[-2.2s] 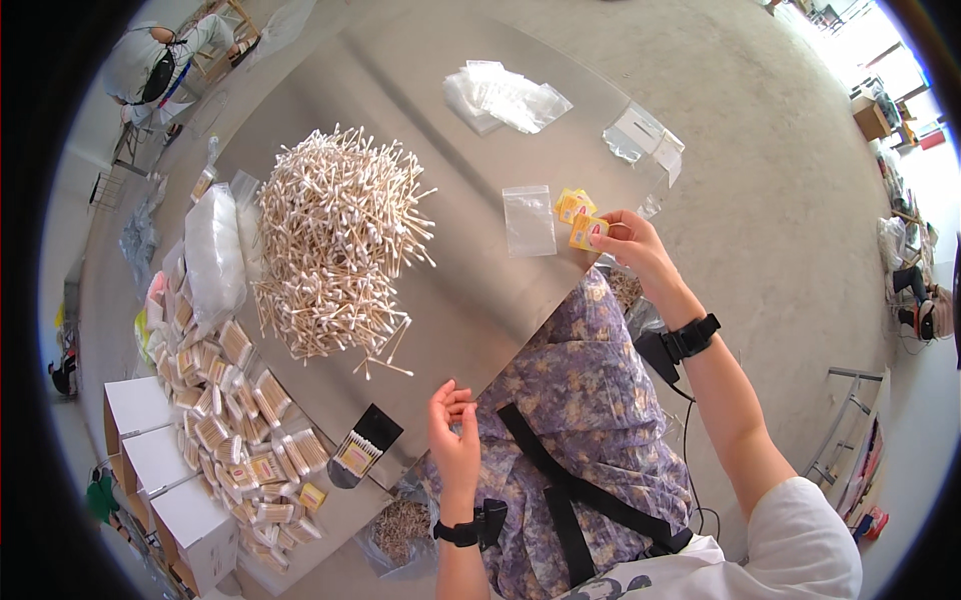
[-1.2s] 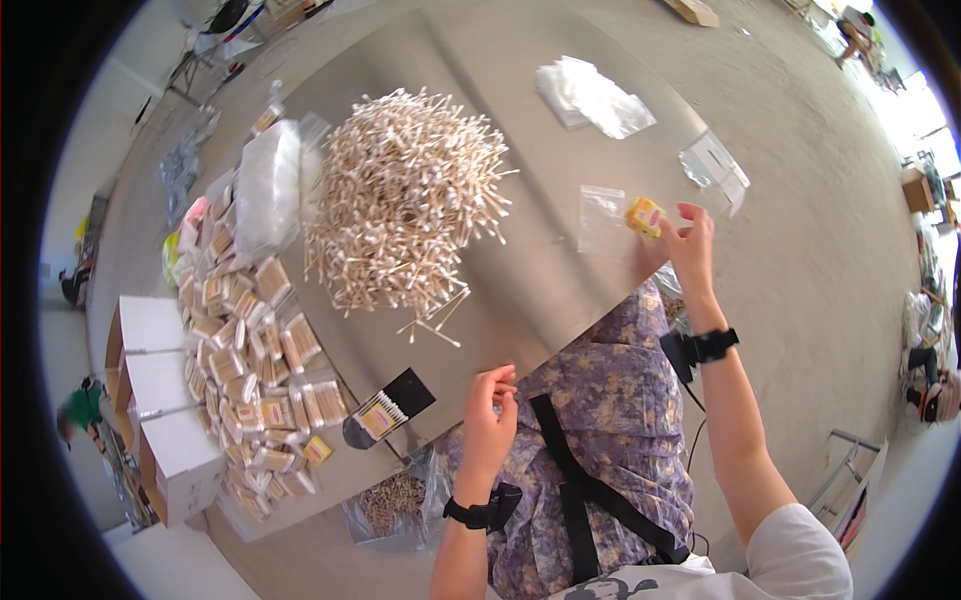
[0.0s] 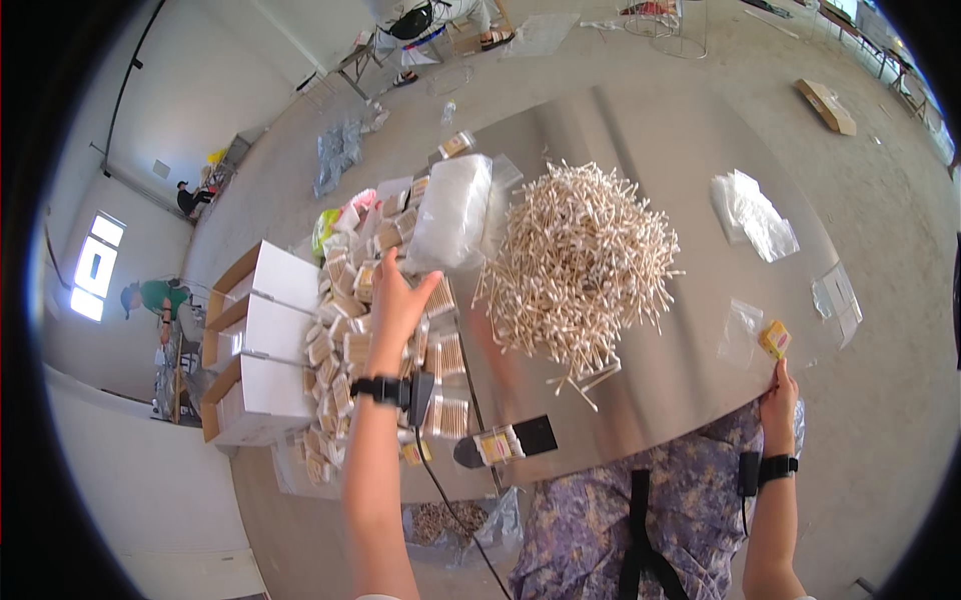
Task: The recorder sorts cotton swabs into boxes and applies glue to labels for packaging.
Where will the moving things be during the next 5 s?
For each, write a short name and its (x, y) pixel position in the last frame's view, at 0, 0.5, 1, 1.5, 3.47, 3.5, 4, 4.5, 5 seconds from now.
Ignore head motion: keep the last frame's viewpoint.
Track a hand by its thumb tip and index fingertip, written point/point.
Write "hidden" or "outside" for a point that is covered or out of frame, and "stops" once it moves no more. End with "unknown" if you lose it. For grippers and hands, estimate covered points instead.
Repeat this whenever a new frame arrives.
thick pack of clear plastic bags: (453, 211) (460, 194) (483, 178) (494, 185) stops
metal-topped work table: (646, 285) (646, 285) (646, 285) (646, 285) (636, 258) (635, 260) (645, 253) (646, 244) (642, 246)
left hand: (434, 274)/(396, 250) (467, 229)/(440, 196) (487, 210)/(456, 186) (529, 512)/(535, 513) (527, 458)/(538, 465) (524, 459)/(536, 465) (539, 460)/(551, 461) (547, 449)/(561, 452) (539, 438)/(551, 442)
right hand: (783, 359)/(773, 366) (790, 371)/(784, 384) (791, 367)/(777, 367) (790, 351)/(774, 343) (781, 358)/(769, 356) (778, 358)/(767, 357) (788, 347)/(778, 352) (787, 340)/(777, 344) (754, 353)/(744, 356)

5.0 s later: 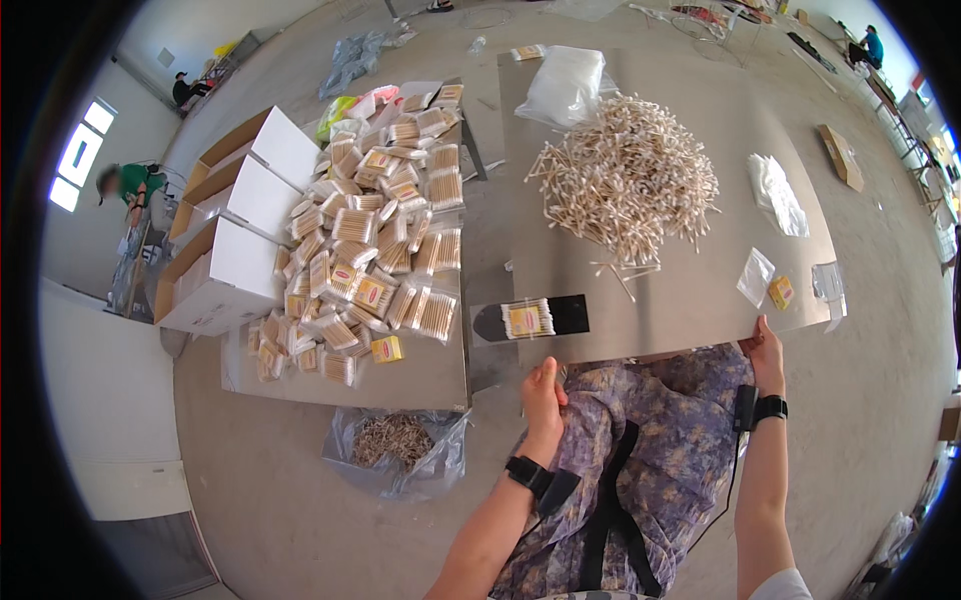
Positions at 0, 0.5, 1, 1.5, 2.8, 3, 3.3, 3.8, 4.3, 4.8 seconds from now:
left hand: (550, 357)/(559, 367) (529, 331)/(540, 342) (528, 332)/(533, 341) (519, 342)/(510, 340) (495, 321)/(504, 327) (501, 319)/(507, 326) (511, 342)/(518, 347) (520, 373)/(528, 377) (500, 420)/(491, 406) (531, 401)/(533, 388)
right hand: (763, 314)/(752, 318) (749, 311)/(738, 313) (748, 309)/(740, 317) (746, 311)/(739, 319) (753, 310)/(738, 308) (756, 311)/(739, 306) (767, 317)/(752, 314) (774, 320)/(761, 324) (752, 360)/(766, 348) (661, 396)/(665, 375)

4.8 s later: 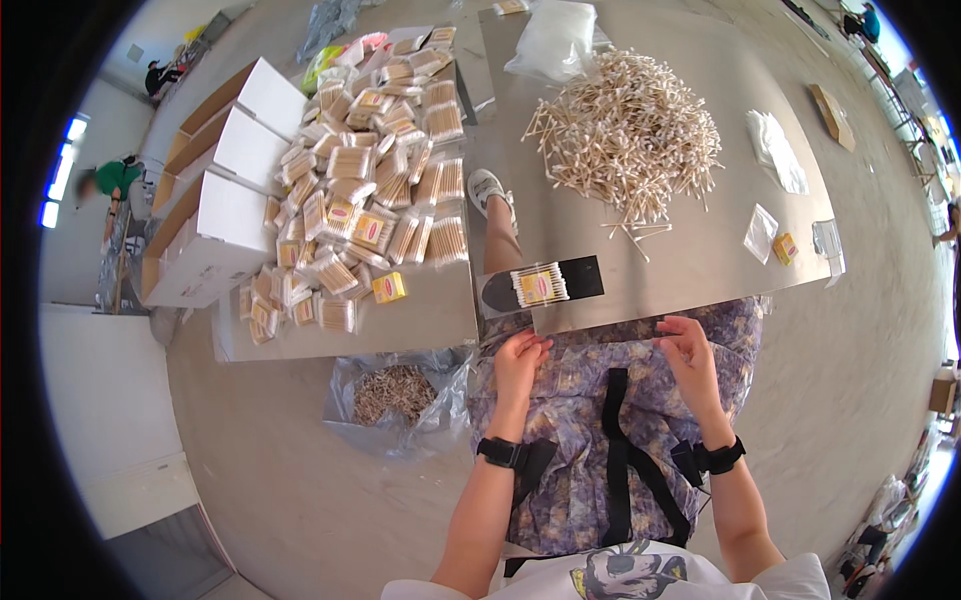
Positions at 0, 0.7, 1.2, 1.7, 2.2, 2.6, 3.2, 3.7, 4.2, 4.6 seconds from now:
left hand: (536, 343)/(537, 331) (555, 334)/(557, 330) (554, 332)/(556, 328) (549, 337)/(554, 329) (541, 338)/(548, 331) (534, 332)/(546, 331) (528, 328)/(542, 333) (522, 330)/(536, 335) (513, 330)/(531, 335) (510, 334)/(531, 337)
right hand: (666, 341)/(669, 321) (617, 343)/(613, 328) (619, 345)/(617, 329) (638, 340)/(640, 306) (629, 348)/(635, 306) (620, 354)/(630, 310) (616, 357)/(629, 309) (612, 358)/(626, 310) stops

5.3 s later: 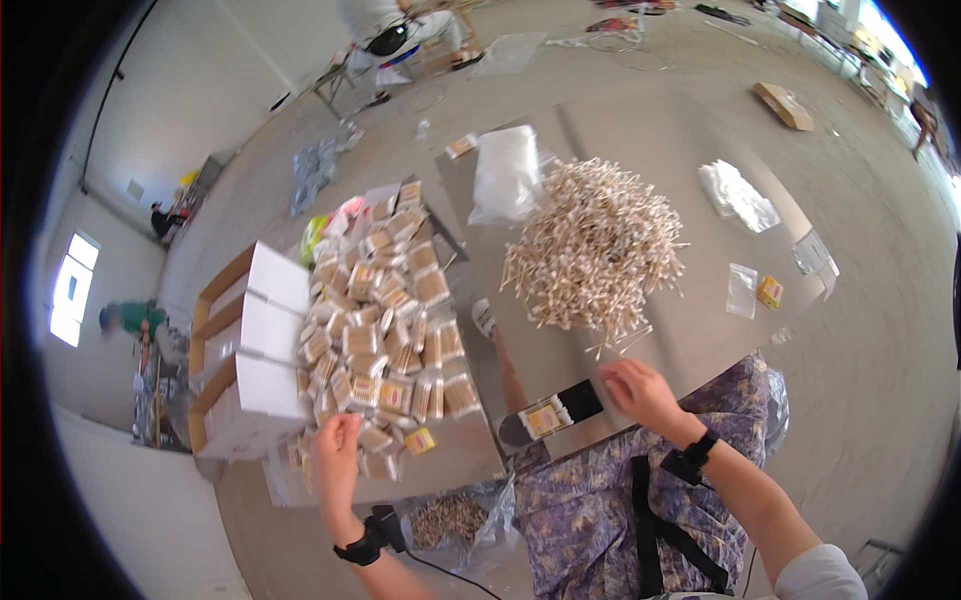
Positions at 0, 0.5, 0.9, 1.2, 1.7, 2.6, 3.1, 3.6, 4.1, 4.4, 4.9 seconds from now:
left hand: (351, 415)/(360, 426) (393, 302)/(385, 298) (470, 311)/(464, 302) (459, 318)/(453, 308) (511, 458)/(510, 454) (552, 461)/(556, 451) (535, 453)/(551, 450) (547, 449)/(550, 448) (520, 462)/(516, 457) (388, 368)/(374, 361) (361, 295)/(351, 287)

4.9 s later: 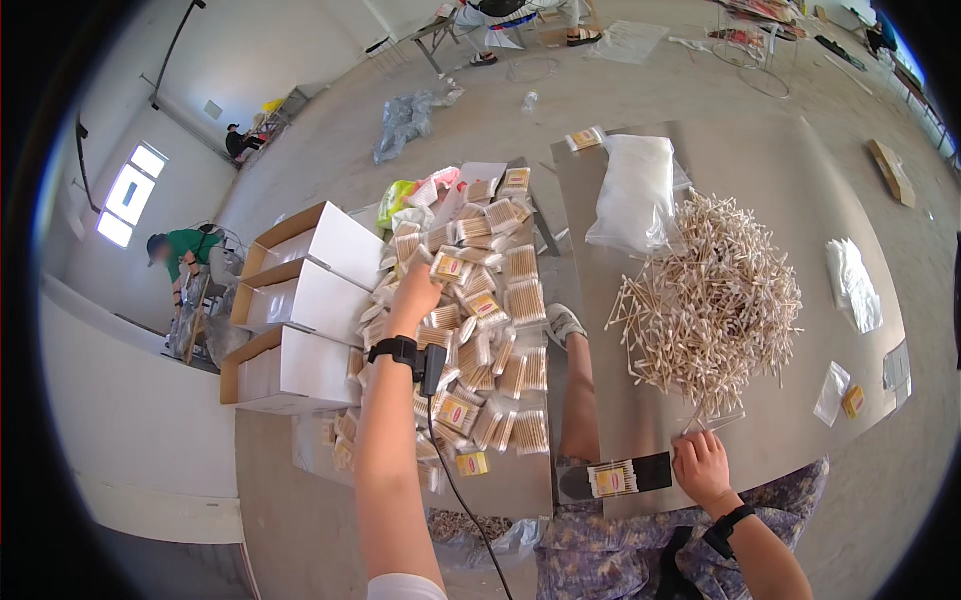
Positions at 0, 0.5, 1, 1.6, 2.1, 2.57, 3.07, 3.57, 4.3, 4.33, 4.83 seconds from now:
yellow glue stick: hidden hidden hidden hidden (361, 274) (439, 315) (526, 276) (528, 283) (527, 390) (530, 393) (518, 460)
yellow glue stick cap: hidden hidden hidden hidden (342, 268) (413, 272) (508, 250) (509, 255) (514, 357) (518, 358) (503, 423)
left hand: (439, 285)/(429, 273) (472, 303)/(461, 284) (377, 319)/(373, 307) (409, 284)/(402, 285) (368, 269)/(352, 269) (429, 287)/(449, 284) (516, 256)/(529, 265) (520, 266)/(533, 267) (516, 370)/(528, 354) (519, 373)/(533, 356) (511, 444)/(536, 445)

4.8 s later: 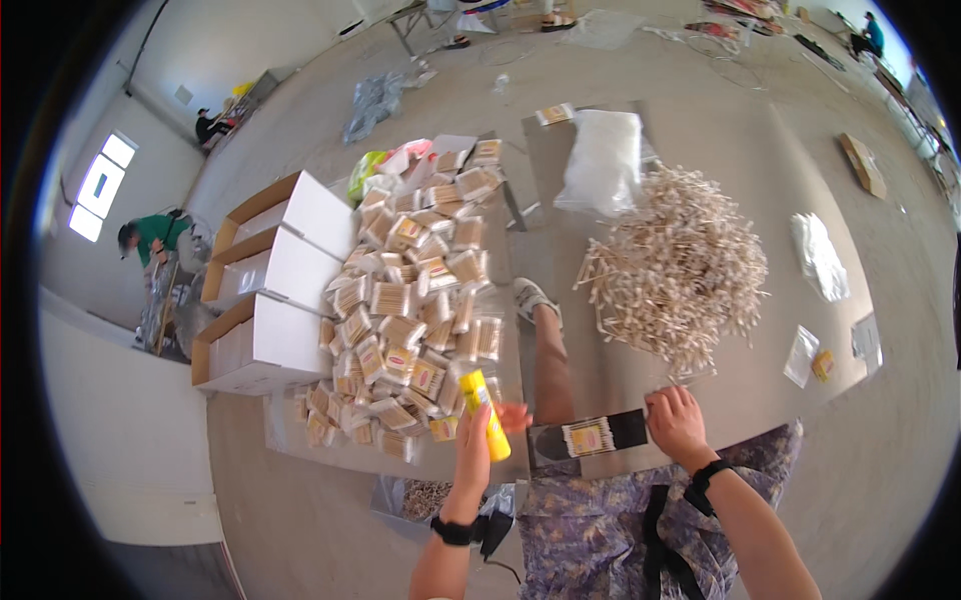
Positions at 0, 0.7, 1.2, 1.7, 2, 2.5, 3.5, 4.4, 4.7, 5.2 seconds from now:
stack of yellow labels: (823, 364) (820, 361) (807, 350) (809, 347) (812, 345) (821, 355) stops
yellow glue stick: (488, 421) (628, 539) (610, 553) (612, 553) (613, 551) (612, 539) outside (686, 562) (768, 497) (832, 352)
yellow glue stick cap: (471, 384) (654, 512) (632, 527) (633, 527) (634, 525) (629, 518) outside (471, 472) (477, 465) (477, 465)
left hand: (481, 404)/(505, 405) (643, 533)/(640, 524) (622, 546)/(619, 538) (626, 547)/(622, 538) (627, 546)/(623, 537) (630, 543)/(619, 537) outside/(549, 590) (485, 472)/(470, 455) (477, 466)/(450, 446) (720, 476)/(731, 448)
right hand: (653, 410)/(651, 400) (810, 369)/(824, 352) (798, 364)/(815, 337) (803, 358)/(817, 337) (805, 356)/(819, 336) (801, 356)/(817, 327) outside (664, 578)/(681, 557) (746, 509)/(755, 496) (818, 355)/(829, 346)

